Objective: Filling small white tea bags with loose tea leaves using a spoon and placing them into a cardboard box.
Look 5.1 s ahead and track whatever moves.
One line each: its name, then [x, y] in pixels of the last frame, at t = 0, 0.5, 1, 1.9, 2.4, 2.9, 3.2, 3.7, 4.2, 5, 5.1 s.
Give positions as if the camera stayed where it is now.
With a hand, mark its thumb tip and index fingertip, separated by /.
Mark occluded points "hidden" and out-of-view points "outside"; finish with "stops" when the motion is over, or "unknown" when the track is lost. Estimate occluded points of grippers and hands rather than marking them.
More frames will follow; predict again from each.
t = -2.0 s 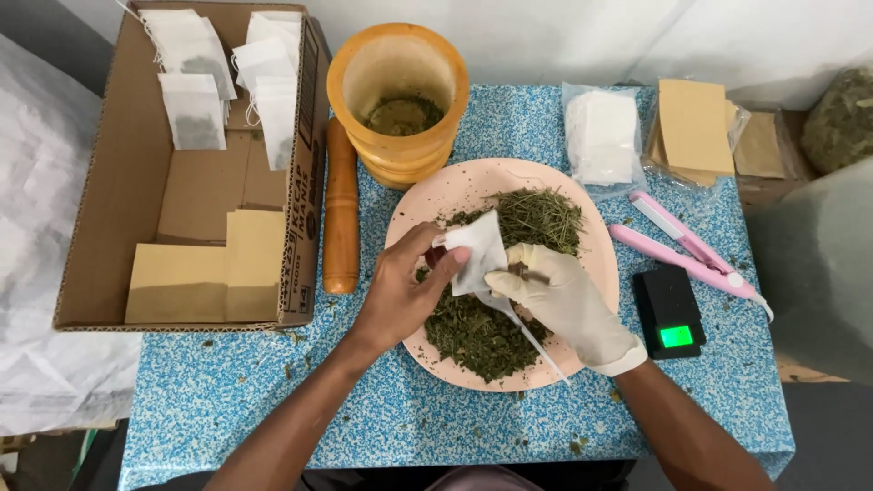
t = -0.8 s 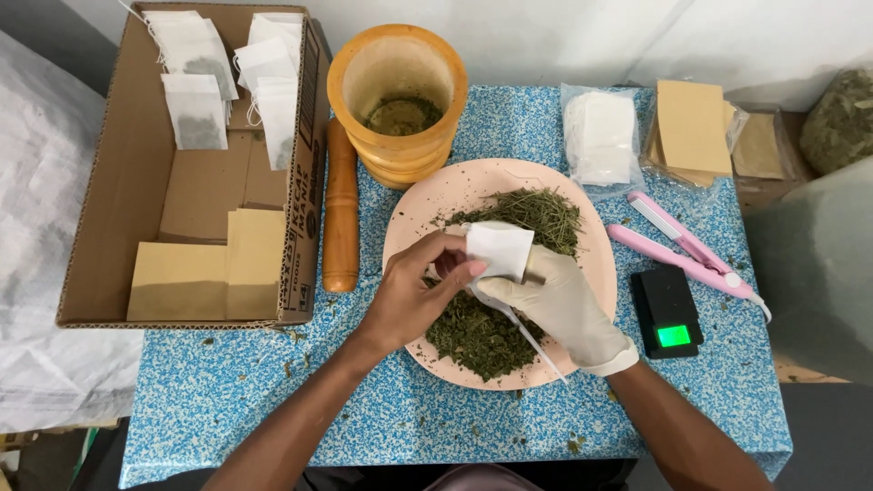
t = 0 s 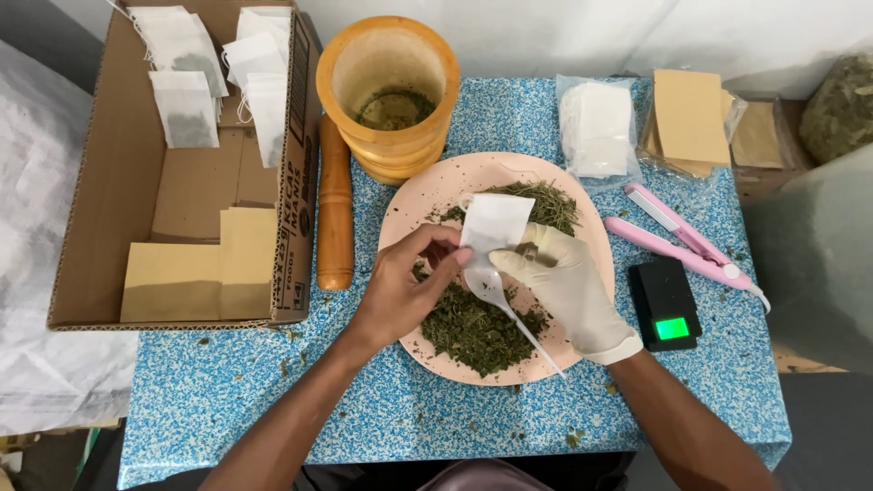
small white filled tea bag: [495, 226] [487, 236] [485, 236] [500, 239] [535, 248] [668, 268] [668, 268] [669, 268] [694, 263] [476, 270] [447, 273]
left hand: [465, 256]/[467, 245] [464, 249]/[467, 254] [465, 258]/[455, 257] [476, 266]/[479, 261] [478, 279]/[485, 259] [473, 275]/[478, 250] [474, 271]/[479, 247] [471, 267]/[476, 249] [473, 267]/[479, 251] [452, 272]/[467, 265] [428, 277]/[445, 269]
right hand: [484, 256]/[490, 240] [483, 254]/[486, 247] [482, 259]/[486, 256] [479, 252]/[488, 240] [548, 223]/[549, 216] [709, 251]/[753, 224] [709, 267]/[735, 269] [692, 260]/[719, 269] [727, 257]/[764, 242] [493, 270]/[486, 233] [467, 258]/[459, 251]

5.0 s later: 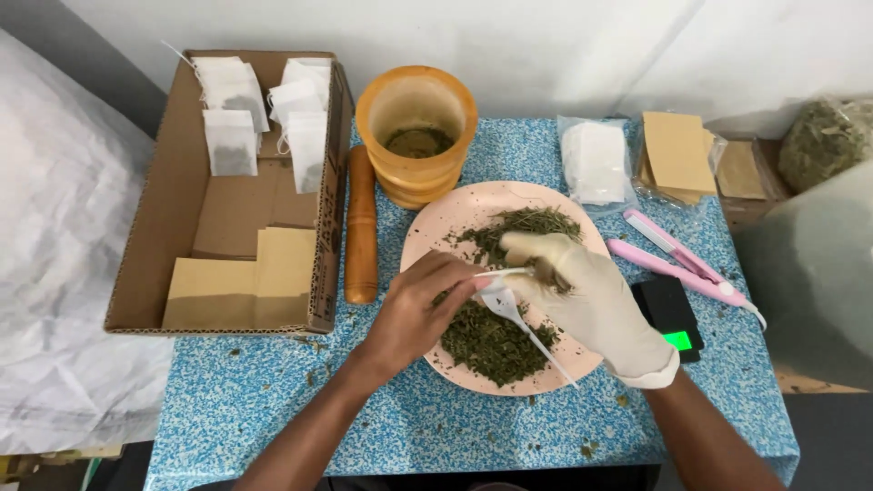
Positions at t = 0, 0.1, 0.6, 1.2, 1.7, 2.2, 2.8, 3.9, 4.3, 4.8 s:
small white filled tea bag: [496, 278] [470, 281] [266, 147] [301, 163] [305, 161] stops
left hand: [476, 278]/[490, 272] [456, 282]/[471, 274] [256, 125]/[248, 134] [308, 189]/[288, 143] [306, 180]/[286, 141] [297, 129]/[276, 98] [436, 242]/[435, 221] [446, 256]/[448, 239] [448, 259]/[452, 242] [452, 264]/[459, 247]
right hand: [512, 278]/[505, 245] [489, 266]/[480, 262] [274, 116]/[291, 131] [311, 141]/[307, 143] [264, 140]/[259, 128] [496, 231]/[504, 267] [630, 312]/[685, 276] [610, 246]/[607, 230] [594, 207]/[600, 200] [590, 201]/[601, 199]

